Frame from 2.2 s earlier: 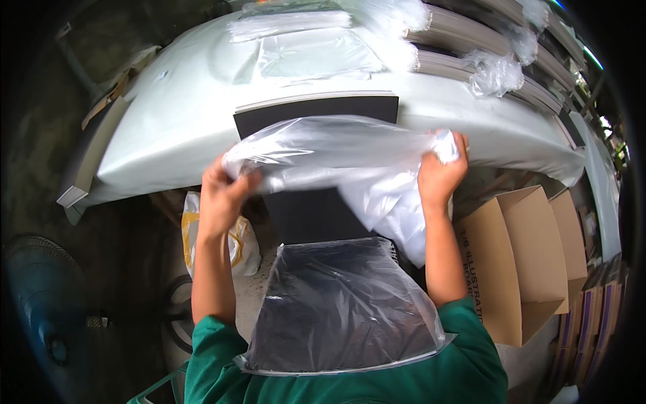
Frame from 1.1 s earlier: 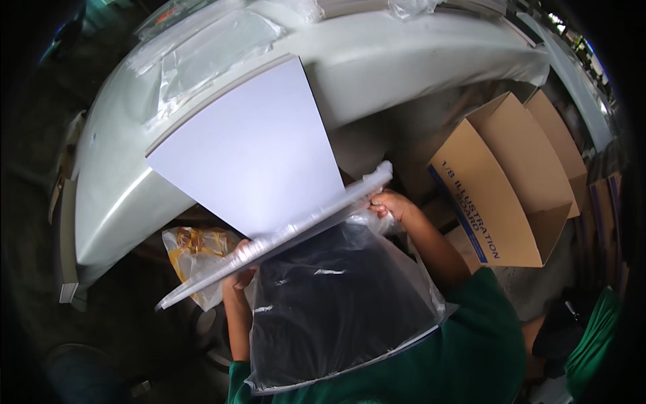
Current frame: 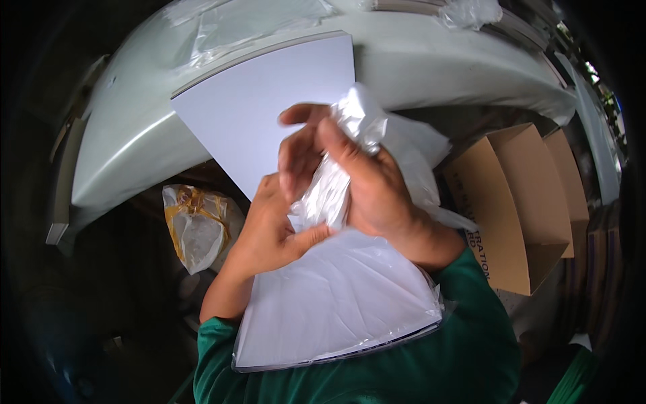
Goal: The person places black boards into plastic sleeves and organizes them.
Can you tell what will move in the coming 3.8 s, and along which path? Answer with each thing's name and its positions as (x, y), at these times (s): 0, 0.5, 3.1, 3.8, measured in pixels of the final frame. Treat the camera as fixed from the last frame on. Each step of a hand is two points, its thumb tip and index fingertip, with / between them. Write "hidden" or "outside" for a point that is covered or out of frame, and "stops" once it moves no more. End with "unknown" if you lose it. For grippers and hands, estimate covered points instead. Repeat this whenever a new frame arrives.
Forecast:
bunch of clear plastic sleeves: (358, 151) (309, 155) (334, 148) (332, 155)
left hand: (326, 221)/(302, 173) (291, 174)/(286, 168) unknown
right hand: (330, 125)/(295, 115) (298, 159)/(295, 148) (325, 153)/(323, 139) (315, 162)/(315, 153)

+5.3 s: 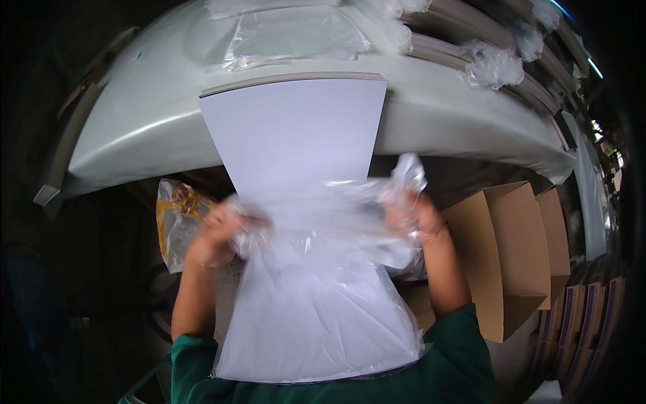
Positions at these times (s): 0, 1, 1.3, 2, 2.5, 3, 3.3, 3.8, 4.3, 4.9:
bunch of clear plastic sleeves: (404, 192) (435, 180) (413, 199) (376, 219) (382, 209) (359, 225) (336, 214) (334, 213) (337, 216) (349, 221)
black and white illustration board: (298, 146) (283, 164) (274, 209) (317, 299) (324, 305) (306, 320) stops
clear plastic sleeve: (313, 217) (290, 128) (293, 206) (323, 301) (328, 305) (319, 323) stops
left hand: (234, 222)/(252, 216) (200, 139)/(197, 108) (185, 221)/(184, 212) (245, 239)/(247, 233) (251, 225)/(251, 220) (336, 283)/(333, 236) (317, 233)/(308, 218) (303, 220)/(300, 230) (306, 220)/(305, 219) (288, 209)/(293, 218)
right hand: (406, 200)/(391, 207) (403, 124)/(388, 91) (430, 173)/(428, 154) (371, 229)/(368, 225) (374, 202)/(373, 202) (391, 168)/(310, 157) (339, 192)/(302, 177) (323, 210)/(315, 202) (325, 211)/(320, 206) (342, 224)/(338, 230)

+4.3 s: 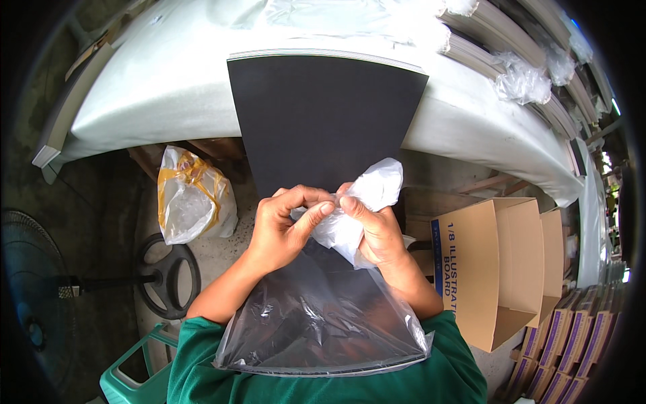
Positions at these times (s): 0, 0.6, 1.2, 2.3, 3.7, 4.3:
bunch of clear plastic sleeves: (361, 204) (374, 212) (393, 185) (352, 180) (411, 236) (387, 214)
black and white illustration board: (323, 123) (323, 123) (323, 123) (323, 123) (317, 220) (305, 293)
clear plastic sleeve: hidden (334, 209) (311, 200) (362, 220) (317, 222) (305, 296)
left hand: (330, 204)/(328, 203) (314, 191)/(316, 200) (243, 164)/(251, 176) (267, 237)/(290, 227) (224, 202)/(235, 190) (256, 205)/(257, 200)
right hand: (351, 198)/(344, 191) (367, 213)/(361, 219) (414, 227)/(403, 197) (457, 194)/(438, 166) (415, 222)/(397, 204) (373, 207)/(374, 210)

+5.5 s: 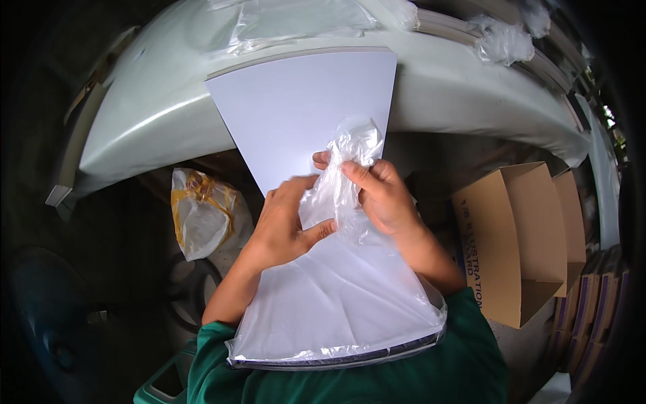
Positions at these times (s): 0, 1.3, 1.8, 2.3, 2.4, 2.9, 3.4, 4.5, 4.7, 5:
bunch of clear plastic sleeves: (345, 172) (343, 191) (374, 179) (411, 187) (420, 177) (426, 193) (406, 174) (394, 207) (396, 210) (392, 204)
black and white illustration board: (303, 116) (303, 116) (303, 116) (303, 116) (303, 116) (303, 116) (303, 116) (307, 146) (311, 172) (331, 284)
clear plastic sleeve: hidden hidden (313, 198) (309, 185) (320, 191) (343, 217) (295, 181) (306, 145) (311, 172) (331, 284)
left hand: (334, 224)/(317, 192) (305, 192)/(302, 192) (281, 176)/(292, 185) (220, 165)/(239, 171) (241, 173)/(258, 180) (267, 188)/(280, 197) (205, 205)/(220, 154) (220, 173)/(227, 168) (241, 205)/(246, 201) (265, 210)/(267, 210)
right hand: (346, 166)/(327, 159) (331, 185)/(329, 180) (351, 204)/(348, 202) (408, 186)/(397, 171) (408, 174)/(398, 171) (429, 189)/(401, 166) (396, 154)/(403, 135) (403, 168)/(403, 170) (386, 196)/(385, 200) (381, 199)/(378, 197)

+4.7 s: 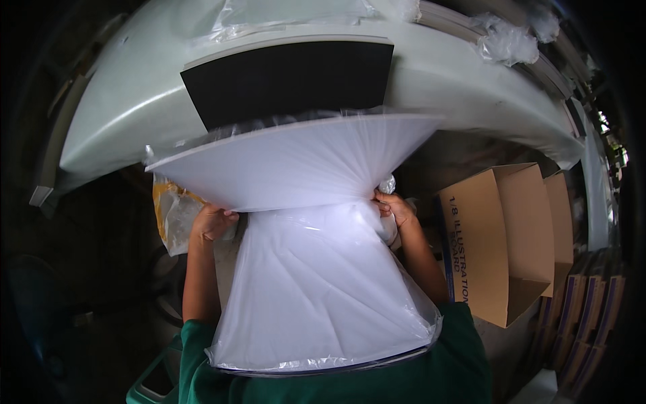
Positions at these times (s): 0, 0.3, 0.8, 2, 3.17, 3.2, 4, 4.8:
bunch of clear plastic sleeves: (386, 207) (382, 200) (421, 179) (307, 161) (346, 174) (347, 173) (372, 188) (377, 144)
black and white illustration board: (298, 167) (317, 282) (312, 303) stops
black and white illustration board: (291, 86) (291, 86) (291, 86) (291, 86) (291, 86) (291, 86) (291, 86) (300, 128)
clear plastic sleeve: (298, 167) (317, 282) (313, 305) stops
clear plastic sleeve: hidden hidden hidden hidden (337, 215) (333, 212) (335, 196) (276, 86)
left hand: (225, 200)/(229, 196) (250, 203)/(251, 203) (218, 187)/(220, 185) (273, 172)/(272, 169) (311, 259)/(312, 250) (301, 251)/(303, 244) (262, 203)/(275, 208) (186, 115)/(195, 66)
right hand: (376, 192)/(375, 196) (370, 195)/(366, 192) (461, 148)/(467, 138) (296, 170)/(292, 154) (373, 153)/(365, 136) (378, 158)/(368, 138) (423, 161)/(412, 148) (423, 83)/(409, 47)

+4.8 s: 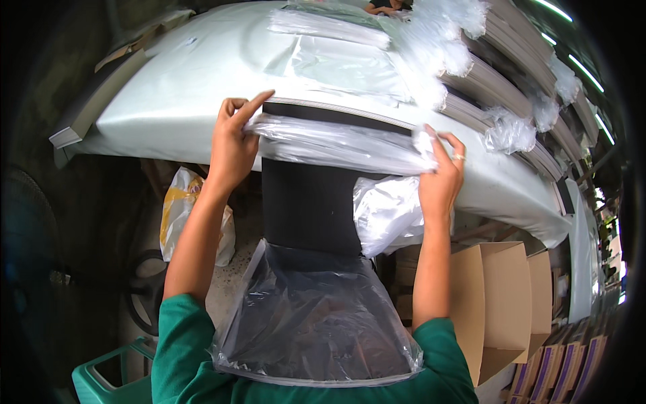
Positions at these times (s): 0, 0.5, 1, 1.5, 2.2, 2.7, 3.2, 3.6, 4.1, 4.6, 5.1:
bunch of clear plastic sleeves: (392, 207) (425, 234) (387, 250) (377, 239) (375, 206) (353, 216) (352, 223) (356, 226) (387, 220) (388, 226) (370, 241)
black and white illustration board: (328, 182) (320, 235) (321, 270) (319, 301) (318, 319) stops
clear plastic sleeve: (338, 144) (321, 235) (321, 271) (319, 301) (318, 322) stops
clear plastic sleeve: hidden hidden hidden hidden hidden hidden hidden hidden (334, 234) (340, 241) (325, 247)
left hand: (250, 139)/(274, 102) (235, 230)/(235, 224) (253, 235)/(257, 231) (263, 232)/(263, 228) (340, 249)/(331, 239) (320, 212)/(320, 212) (319, 218)/(316, 221) (318, 212)/(318, 215) (305, 208)/(306, 229) (316, 217)/(317, 226) (306, 204)/(302, 229)
right hand: (435, 165)/(432, 136) (448, 236)/(448, 225) (383, 262)/(377, 253) (373, 241)/(373, 244) (379, 192)/(355, 168) (344, 210)/(342, 203) (344, 217)/(343, 207) (350, 218)/(343, 211) (373, 223)/(369, 214) (379, 227)/(378, 229) (363, 263)/(360, 258)

